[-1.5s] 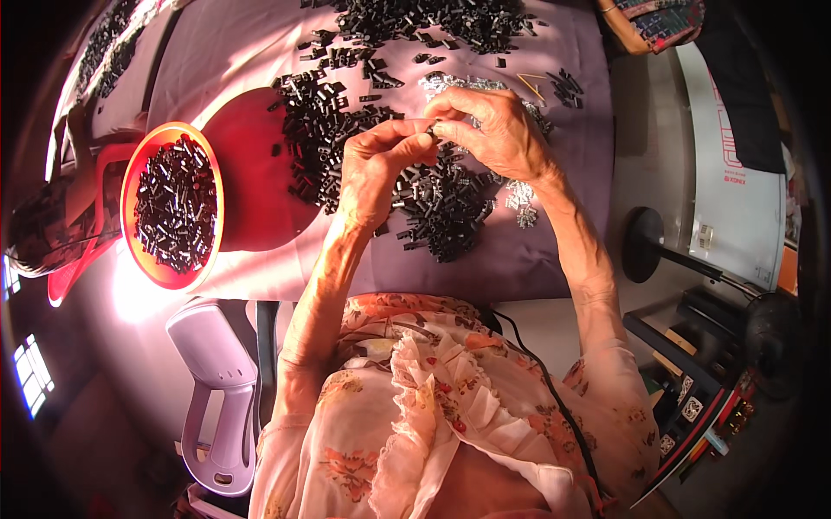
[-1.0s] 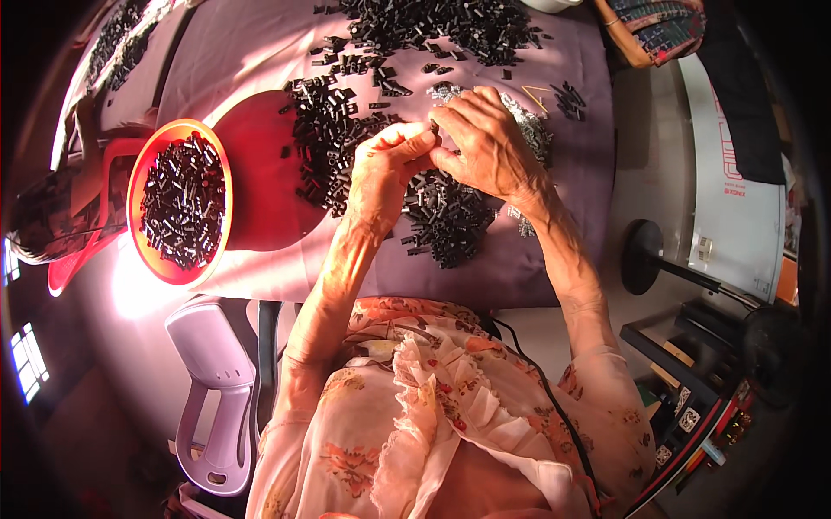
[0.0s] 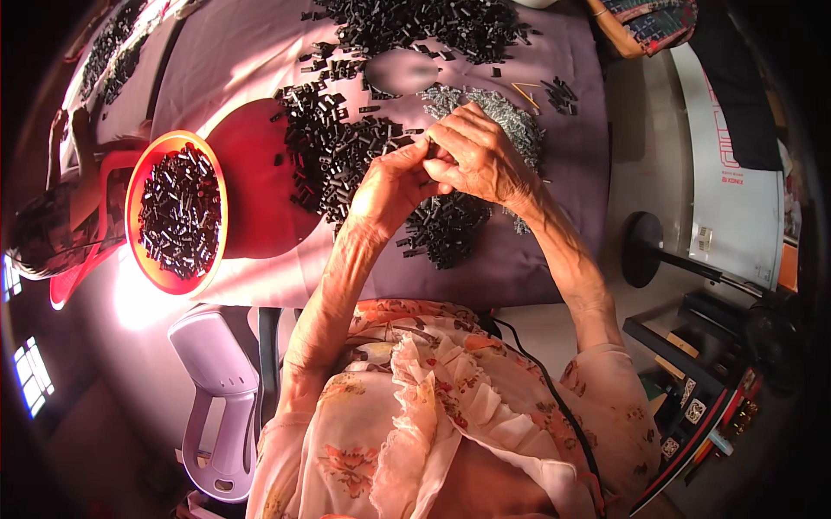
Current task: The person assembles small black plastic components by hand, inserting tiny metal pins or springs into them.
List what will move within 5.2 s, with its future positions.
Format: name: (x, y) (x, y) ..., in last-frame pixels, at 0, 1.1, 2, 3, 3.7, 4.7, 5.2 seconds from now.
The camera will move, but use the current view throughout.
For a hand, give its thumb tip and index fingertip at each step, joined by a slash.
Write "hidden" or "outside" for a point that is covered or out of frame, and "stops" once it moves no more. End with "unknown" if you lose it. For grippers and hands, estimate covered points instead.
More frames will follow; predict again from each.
small black plastic piece: hidden hidden hidden (420, 179) (406, 150) (404, 157) (408, 143)
left hand: (418, 139)/(439, 147) (436, 168)/(447, 173) (209, 189)/(201, 179) (416, 189)/(416, 178) (399, 154)/(405, 144) (398, 163)/(400, 155) (402, 147)/(406, 139)
right hand: (436, 160)/(437, 139) (447, 182)/(456, 166) (446, 85)/(444, 83) (429, 181)/(425, 169) (446, 120)/(451, 119) (417, 130)/(418, 126) (420, 138)/(417, 134)

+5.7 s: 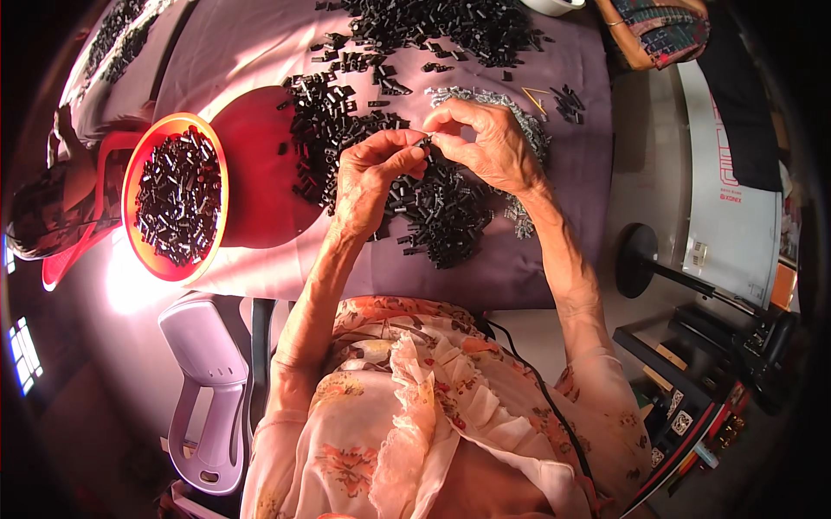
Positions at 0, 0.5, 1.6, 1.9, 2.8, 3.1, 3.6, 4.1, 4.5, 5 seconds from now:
small black plastic piece: (423, 144) (430, 151) (434, 126) (438, 127) (439, 139) (437, 143) (437, 148) hidden hidden hidden
small black plastic piece: hidden hidden hidden hidden hidden hidden hidden hidden (408, 104) (405, 177)
left hand: (419, 150)/(423, 142) (425, 155)/(428, 146) (419, 130)/(427, 126) (424, 128)/(436, 128) (423, 130)/(442, 128) (422, 134)/(440, 134) (421, 136)/(436, 144) (200, 168)/(195, 163) (190, 167)/(182, 161) (399, 183)/(404, 168)
right hand: (441, 135)/(438, 128) (445, 140)/(443, 138) (442, 143)/(439, 101) (443, 140)/(443, 111) (441, 147)/(448, 131) (442, 150)/(451, 140) (436, 158)/(440, 136) (412, 92)/(426, 96) (415, 114)/(418, 105) (416, 183)/(413, 174)

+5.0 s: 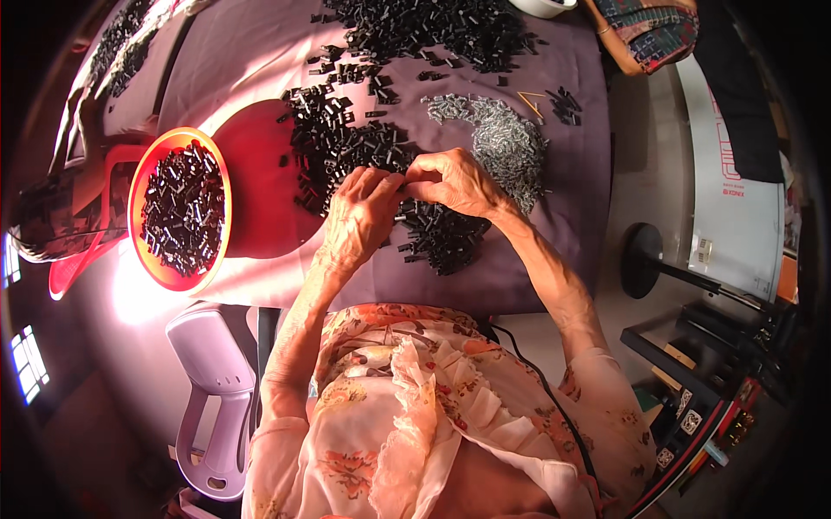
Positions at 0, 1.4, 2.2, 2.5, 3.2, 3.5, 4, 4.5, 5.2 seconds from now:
small black plastic piece: (403, 186) (394, 151) (426, 174) (414, 175) (368, 143) (392, 136) (411, 136) (415, 138) (419, 141)
small black plastic piece: hidden hidden hidden hidden (384, 123) (405, 121) (418, 128) (421, 128) (421, 136)
left hand: (397, 192)/(400, 177) (390, 155)/(397, 149) (428, 184)/(428, 169) (414, 181)/(416, 173) (363, 149)/(374, 141) (387, 142)/(397, 136) (406, 142)/(413, 136) (409, 145)/(415, 138) (412, 147)/(422, 144)
right hand: (413, 191)/(411, 182) (430, 131)/(431, 133) (433, 173)/(432, 162) (412, 140)/(410, 135) (385, 124)/(385, 118) (412, 118)/(404, 111) (427, 120)/(418, 117) (430, 123)/(422, 119) (432, 133)/(425, 126)

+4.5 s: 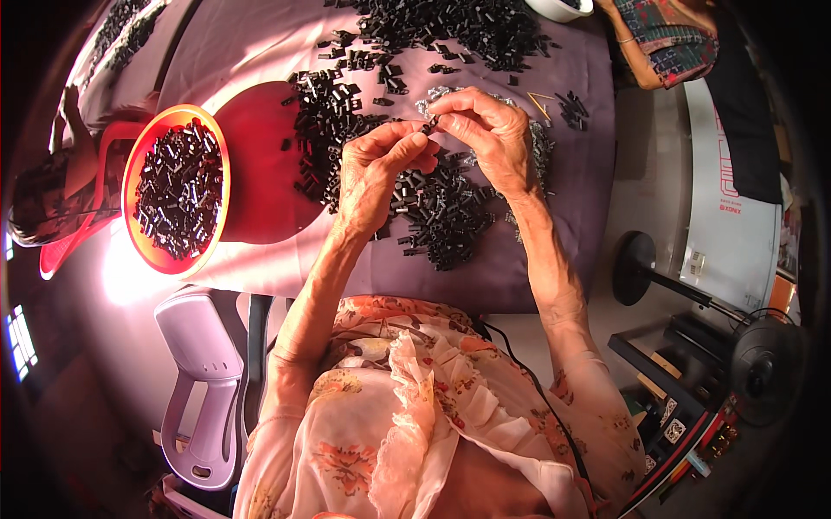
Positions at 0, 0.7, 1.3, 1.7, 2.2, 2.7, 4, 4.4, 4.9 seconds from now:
left hand: (420, 136)/(426, 131) (423, 139)/(432, 137) (427, 144)/(437, 146) (423, 132)/(436, 136) (415, 129)/(437, 134) (424, 133)/(442, 138) (357, 150)/(366, 150) (188, 168)/(183, 163) (332, 141)/(330, 128)
right hand: (444, 117)/(436, 112) (444, 127)/(438, 119) (449, 137)/(440, 131) (443, 147)/(448, 103) (428, 151)/(436, 121) (432, 155)/(443, 130) (436, 160)/(438, 135) (428, 116)/(427, 112) (389, 110)/(389, 106)

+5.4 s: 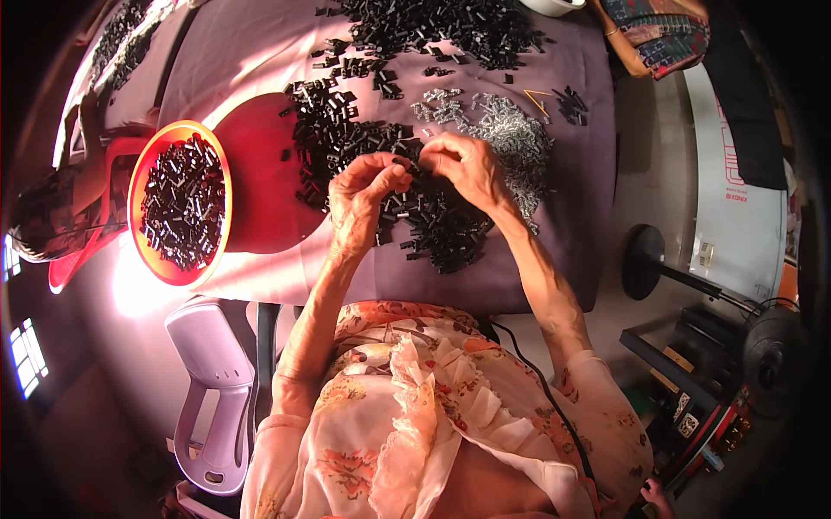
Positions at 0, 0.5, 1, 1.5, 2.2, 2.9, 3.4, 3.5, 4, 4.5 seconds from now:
small black plastic piece: (410, 167) (399, 156) (424, 184) (415, 199) (381, 174) (389, 178) (381, 171) (378, 166) (397, 136) (411, 137)
left hand: (400, 168)/(402, 163) (399, 163)/(398, 152) (421, 192)/(421, 181) (412, 206)/(414, 197) (378, 181)/(379, 172) (386, 183)/(389, 176) (380, 174)/(382, 169) (378, 170)/(380, 164) (395, 142)/(398, 132) (410, 146)/(411, 132)
right hand: (423, 161)/(424, 156) (423, 146)/(423, 143) (430, 184)/(430, 173) (429, 148)/(424, 139) (444, 173)/(423, 162) (409, 129)/(403, 127) (381, 136)/(381, 132) (384, 136)/(386, 131) (415, 117)/(406, 119) (426, 119)/(419, 118)

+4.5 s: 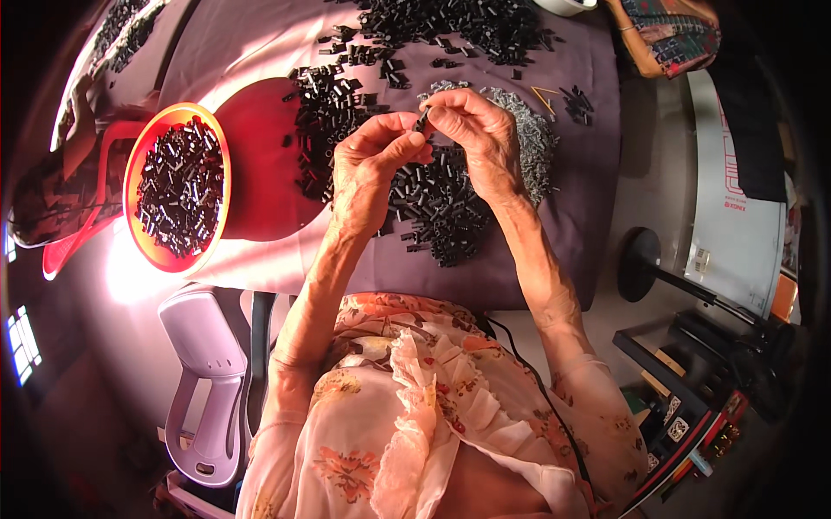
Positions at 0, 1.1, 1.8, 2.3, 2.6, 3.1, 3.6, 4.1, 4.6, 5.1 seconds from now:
small black plastic piece: (418, 128) (434, 124) (436, 133) (441, 137) (440, 142) (443, 149) hidden hidden hidden hidden
left hand: (416, 138)/(418, 123) (431, 133)/(434, 126) (419, 122)/(440, 126) (427, 126)/(447, 133) (425, 132)/(445, 137) (428, 139)/(448, 139) (334, 123)/(343, 125) (185, 159)/(181, 157) (354, 142)/(353, 131) (433, 125)/(429, 119)
right hand: (434, 111)/(427, 110) (440, 132)/(444, 106) (435, 147)/(438, 111) (439, 151)/(447, 121) (440, 154)/(448, 130) (448, 157)/(458, 146) (453, 146)/(457, 129) (434, 114)/(442, 110) (435, 103)/(440, 105) (454, 122)/(460, 122)

